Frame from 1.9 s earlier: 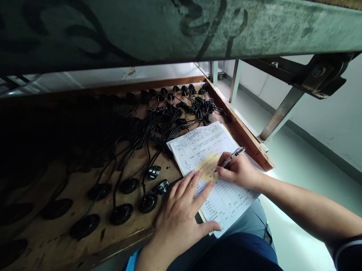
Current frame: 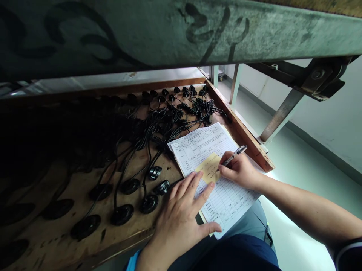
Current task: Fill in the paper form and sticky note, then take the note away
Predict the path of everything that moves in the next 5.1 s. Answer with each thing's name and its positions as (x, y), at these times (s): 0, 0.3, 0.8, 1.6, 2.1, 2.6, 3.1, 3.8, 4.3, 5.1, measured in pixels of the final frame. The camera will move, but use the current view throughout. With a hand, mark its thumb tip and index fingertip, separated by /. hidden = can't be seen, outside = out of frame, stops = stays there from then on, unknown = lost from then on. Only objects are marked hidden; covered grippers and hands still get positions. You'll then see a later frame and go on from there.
ballpoint pen: (232, 157) (232, 158) (239, 150) (241, 148) (240, 147) (234, 156) (238, 151) (231, 160) stops
left hand: (218, 226)/(213, 184) (219, 225)/(213, 184) (217, 224)/(212, 184) (220, 224)/(207, 175) (220, 222)/(204, 175) (222, 227)/(209, 176) (222, 229)/(210, 177) (221, 227)/(210, 177) (221, 227)/(213, 179) (221, 227)/(213, 180)
right hand: (220, 170)/(222, 170) (219, 170)/(222, 171) (224, 159)/(228, 162) (226, 154)/(229, 157) (225, 156)/(228, 158) (219, 167)/(222, 169) (222, 160)/(225, 164) (217, 174)/(219, 172) stops

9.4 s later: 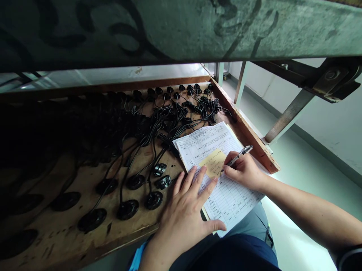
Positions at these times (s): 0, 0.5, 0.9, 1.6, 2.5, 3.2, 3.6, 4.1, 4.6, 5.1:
yellow sticky note: (213, 163) (213, 163) (213, 163) (213, 163) (213, 163) (209, 173) (200, 162) (208, 171) (221, 184) (167, 126)
ballpoint pen: (237, 157) (239, 156) (238, 156) (238, 156) (243, 148) (239, 147) (242, 148) (236, 150) (256, 136) (250, 124)
stack of paper forms: (218, 175) (218, 175) (218, 175) (218, 175) (219, 174) (220, 173) (220, 172) (216, 178) (227, 156) (230, 154)
right hand: (223, 169)/(226, 170) (226, 166)/(228, 167) (224, 166)/(227, 168) (226, 165)/(228, 168) (238, 145)/(235, 138) (236, 150)/(233, 140) (238, 148)/(237, 139) (236, 155)/(231, 143) (250, 130)/(251, 125) (245, 126)/(246, 118)

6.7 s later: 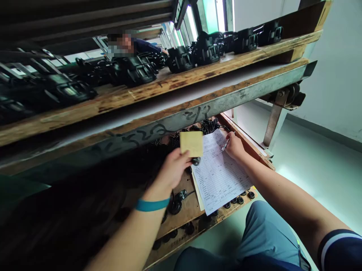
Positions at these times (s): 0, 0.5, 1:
yellow sticky note: (191, 144) (202, 154) (192, 170)
ballpoint pen: (226, 144) (215, 145) (238, 209)
stack of paper forms: (221, 171) (211, 173) (209, 173)
left hand: (191, 153)/(190, 151) (200, 159)/(197, 160) (187, 174)/(187, 175)
right hand: (225, 145)/(226, 140) (217, 142)/(216, 135) (233, 199)/(234, 192)

